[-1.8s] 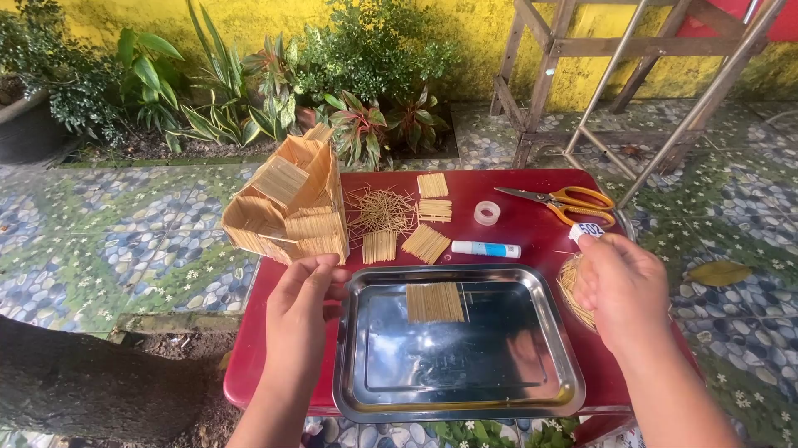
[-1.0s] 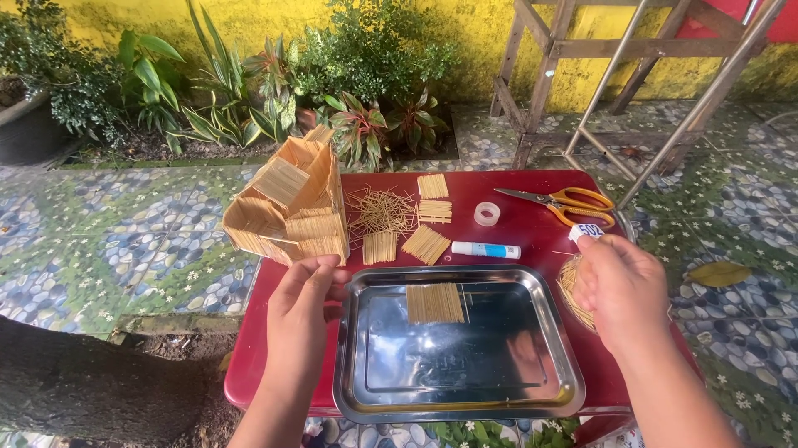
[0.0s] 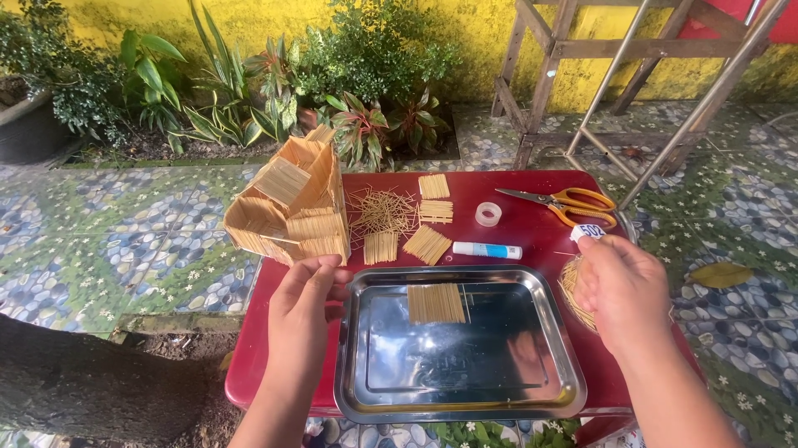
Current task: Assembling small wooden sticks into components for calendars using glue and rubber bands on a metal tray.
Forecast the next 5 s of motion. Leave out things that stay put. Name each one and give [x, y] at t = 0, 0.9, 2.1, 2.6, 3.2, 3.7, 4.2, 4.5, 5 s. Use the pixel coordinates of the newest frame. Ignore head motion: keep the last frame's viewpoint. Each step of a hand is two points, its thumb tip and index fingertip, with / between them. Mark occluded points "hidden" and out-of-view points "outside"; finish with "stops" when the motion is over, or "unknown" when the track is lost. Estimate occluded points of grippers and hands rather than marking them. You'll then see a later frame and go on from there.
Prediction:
left hand: [328, 267]/[343, 265] [397, 317]/[402, 298] [416, 336]/[408, 333] [416, 336]/[410, 330] [413, 336]/[408, 334] [416, 337]/[406, 336] [414, 338]/[406, 335] [414, 337]/[407, 337] [380, 311]/[383, 303]
right hand: [580, 244]/[596, 278] [484, 317]/[477, 304] [458, 328]/[454, 310] [458, 320]/[447, 290] [450, 328]/[448, 315] [443, 327]/[439, 294] [443, 324]/[434, 303] [467, 321]/[463, 277] [479, 310]/[468, 282]

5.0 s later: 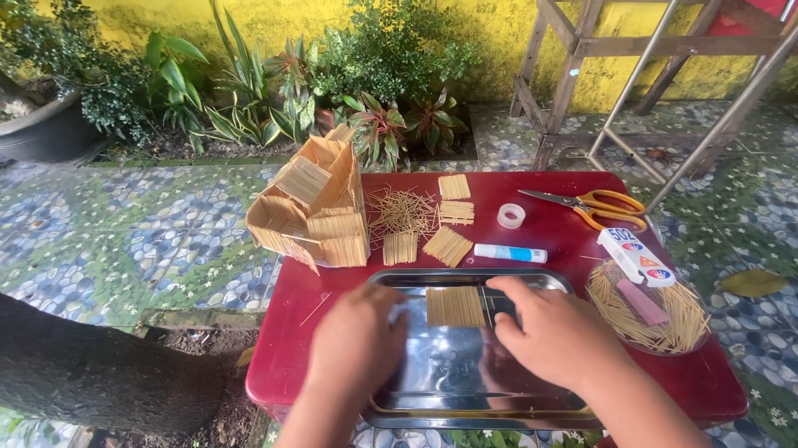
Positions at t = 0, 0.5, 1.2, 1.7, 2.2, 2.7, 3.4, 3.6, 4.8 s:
stainless steel tray: [480, 347] [480, 347] [482, 348] [495, 355] [475, 350] [469, 349] [470, 348] [470, 348] [461, 283]
wide row of wooden sticks: [455, 306] [455, 306] [455, 306] [465, 312] [454, 309] [451, 308] [448, 306] [448, 306] [437, 240]
single wooden toothpick: [314, 310] [314, 310] [316, 305] [317, 302] [327, 301] [335, 301] hidden hidden [586, 236]
left hand: [402, 312]/[404, 304] [299, 323]/[311, 321] [345, 306]/[343, 322] [369, 340]/[357, 350] [335, 308]/[335, 323] [317, 326]/[310, 341] [397, 323]/[396, 325] [441, 351]/[433, 352] [333, 251]/[344, 244]
right hand: [506, 314]/[493, 285] [518, 313]/[507, 282] [561, 301]/[555, 294] [572, 310]/[593, 305] [571, 323]/[579, 325] [563, 315]/[573, 332] [514, 300]/[510, 294] [477, 329]/[469, 315] [602, 229]/[597, 236]

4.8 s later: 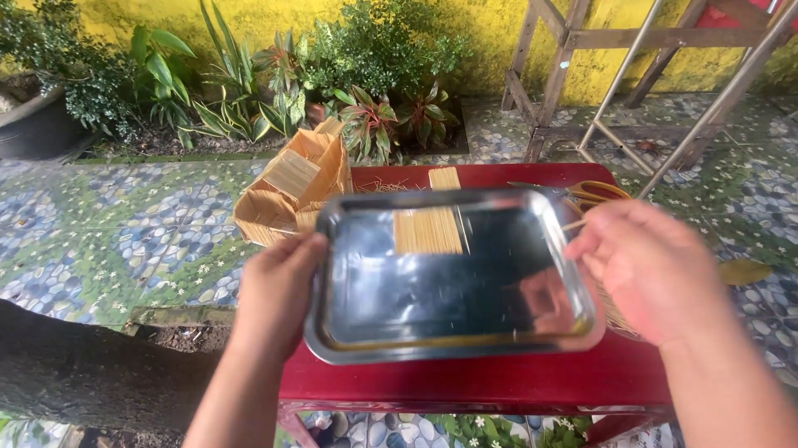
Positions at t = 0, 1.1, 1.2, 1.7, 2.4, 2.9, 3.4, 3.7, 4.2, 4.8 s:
stainless steel tray: [451, 274] [461, 338] stops
wide row of wooden sticks: [428, 231] [438, 299] [440, 299] [438, 290] stops
single wooden toothpick: [574, 225] [530, 313] [531, 315] [471, 274] hidden hidden hidden hidden hidden hidden
left hand: [322, 243]/[334, 236] [349, 305]/[346, 308] [348, 309]/[346, 315] [361, 281]/[357, 268] [446, 310]/[458, 298] [447, 314]/[462, 296] [446, 315]/[460, 301] [447, 313]/[459, 300] [447, 314]/[452, 310] [447, 314]/[453, 312]
right hand: [590, 218]/[585, 225] [540, 290]/[538, 303] [541, 293]/[540, 311] [483, 280]/[479, 272] [477, 305]/[480, 303] [474, 314]/[485, 316] [473, 316]/[481, 314] [474, 316]/[483, 316] stops

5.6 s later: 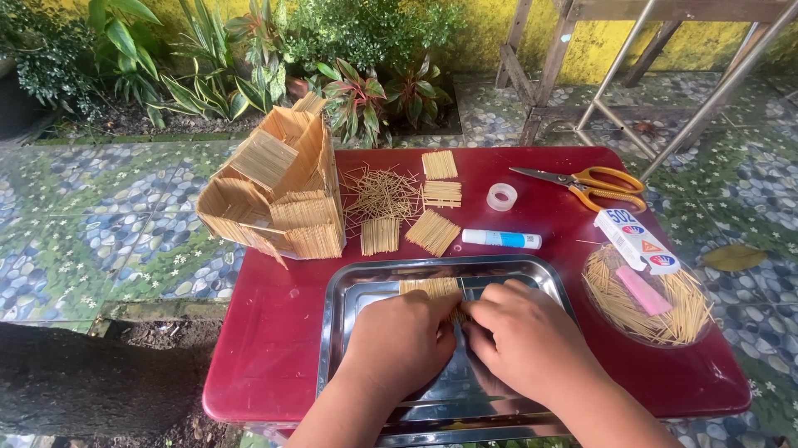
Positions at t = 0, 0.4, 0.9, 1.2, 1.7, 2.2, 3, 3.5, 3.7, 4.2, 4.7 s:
left hand: [441, 324]/[443, 324] [439, 323]/[455, 310] [442, 324]/[451, 313] [440, 325]/[453, 309] [441, 323]/[451, 312] [441, 325]/[450, 309] [439, 326]/[445, 318] [440, 325]/[445, 317] [438, 326]/[447, 317] [437, 326]/[455, 303] [438, 341]/[458, 304]
right hand: [471, 325]/[481, 328] [475, 327]/[469, 302] [472, 321]/[459, 293] [478, 315]/[458, 290] [469, 318]/[460, 293] [471, 315]/[459, 291] [468, 304]/[456, 279] [470, 307]/[454, 283] [474, 302]/[458, 284] [482, 307]/[455, 288] [483, 313]/[457, 289]

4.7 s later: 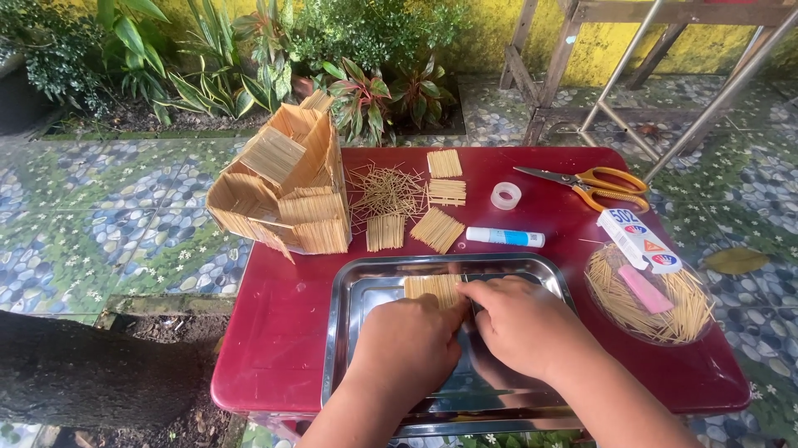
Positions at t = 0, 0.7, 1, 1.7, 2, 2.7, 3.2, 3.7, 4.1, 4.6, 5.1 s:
white 502 glue box: [640, 240] [640, 240] [640, 240] [640, 240] [640, 240] [640, 240] [645, 237] [593, 226] [594, 217] stops
pink rectangular block: [646, 289] [646, 289] [646, 289] [646, 289] [646, 289] [646, 289] [646, 289] [646, 289] [646, 289] [623, 298] [617, 298]
clear plastic protractor piece: hidden hidden hidden hidden hidden hidden hidden hidden hidden [648, 295] [634, 269]
left hand: [442, 336]/[461, 300] [463, 355]/[467, 298] [464, 352]/[464, 302] [466, 358]/[459, 324] [460, 356]/[457, 324] [470, 352]/[466, 310] stops
right hand: [486, 310]/[461, 286] [484, 313]/[458, 288] [485, 316]/[458, 287] [491, 314]/[463, 281] [498, 307]/[474, 274] [646, 242]/[628, 230] [654, 260]/[667, 245] [619, 239]/[642, 210] [646, 260]/[654, 254] [629, 266]/[639, 269] [631, 281]/[659, 261]

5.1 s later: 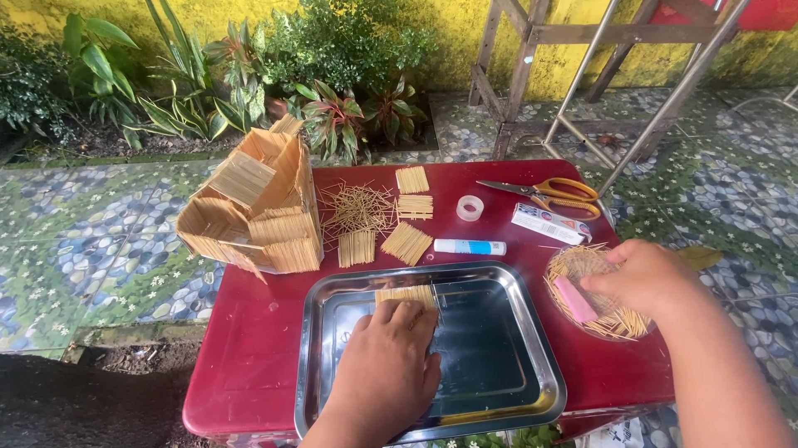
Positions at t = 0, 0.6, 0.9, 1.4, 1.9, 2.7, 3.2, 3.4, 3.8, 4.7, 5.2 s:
clear plastic protractor piece: [586, 271] [408, 368] [410, 368] [415, 356] [415, 351] [415, 348] [415, 348] [416, 348] [415, 348] [419, 349] [518, 291]
left hand: [440, 355]/[436, 316] [416, 435]/[407, 395] [421, 395]/[408, 388] [415, 387]/[401, 384] [404, 378]/[398, 374] [403, 376]/[398, 371] [401, 376]/[399, 371] [406, 379]/[400, 372] [405, 378]/[401, 372] [405, 370]/[397, 370] [435, 395]/[421, 355]
right hand: [583, 282]/[608, 262] [420, 395]/[436, 394] [420, 398]/[427, 381] [414, 392]/[410, 372] [417, 390]/[412, 371] [421, 389]/[414, 371] [421, 387]/[414, 371] [432, 394]/[414, 368] [422, 393]/[414, 366] [419, 388]/[419, 374] [547, 271]/[526, 274]

